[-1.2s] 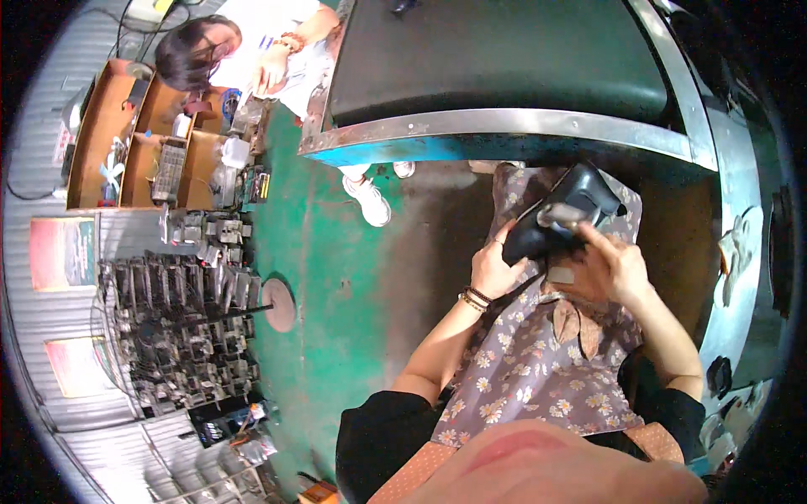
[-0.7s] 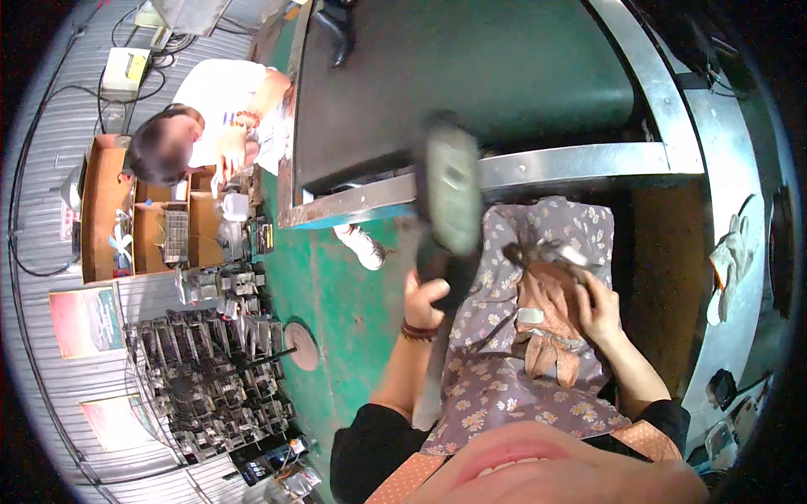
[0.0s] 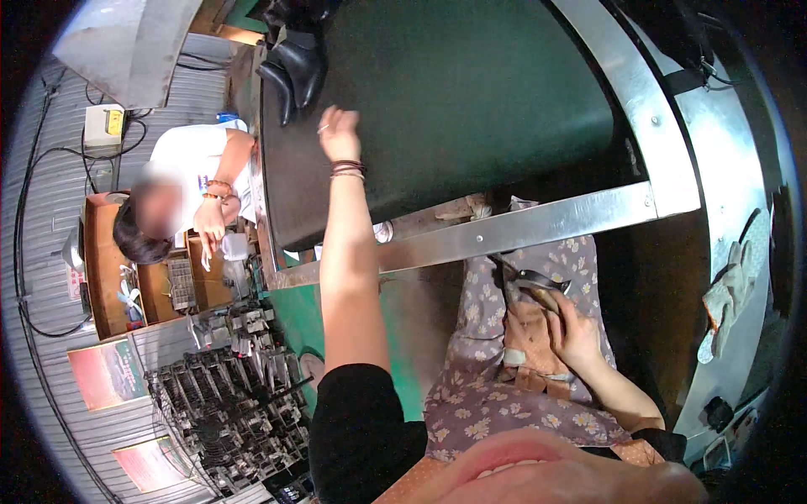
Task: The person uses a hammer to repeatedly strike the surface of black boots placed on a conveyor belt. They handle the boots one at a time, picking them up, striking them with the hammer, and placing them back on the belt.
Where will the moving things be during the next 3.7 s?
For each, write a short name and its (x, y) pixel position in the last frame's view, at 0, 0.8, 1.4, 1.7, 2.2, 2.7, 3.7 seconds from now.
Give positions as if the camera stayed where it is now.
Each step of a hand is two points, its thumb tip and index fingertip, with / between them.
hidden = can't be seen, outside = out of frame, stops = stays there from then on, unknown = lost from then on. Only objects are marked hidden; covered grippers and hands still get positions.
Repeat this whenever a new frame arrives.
hammer: (542, 294) (533, 349) (563, 371) (723, 274) (692, 310) (660, 382) (660, 382)
left hand: (348, 114)/(337, 107) (454, 218)/(436, 196) unknown
right hand: (554, 316)/(556, 293) (554, 299)/(555, 283) (617, 291)/(622, 276) (729, 232)/(744, 219) (717, 241)/(722, 230) (527, 234)/(527, 201) (527, 237)/(552, 230)

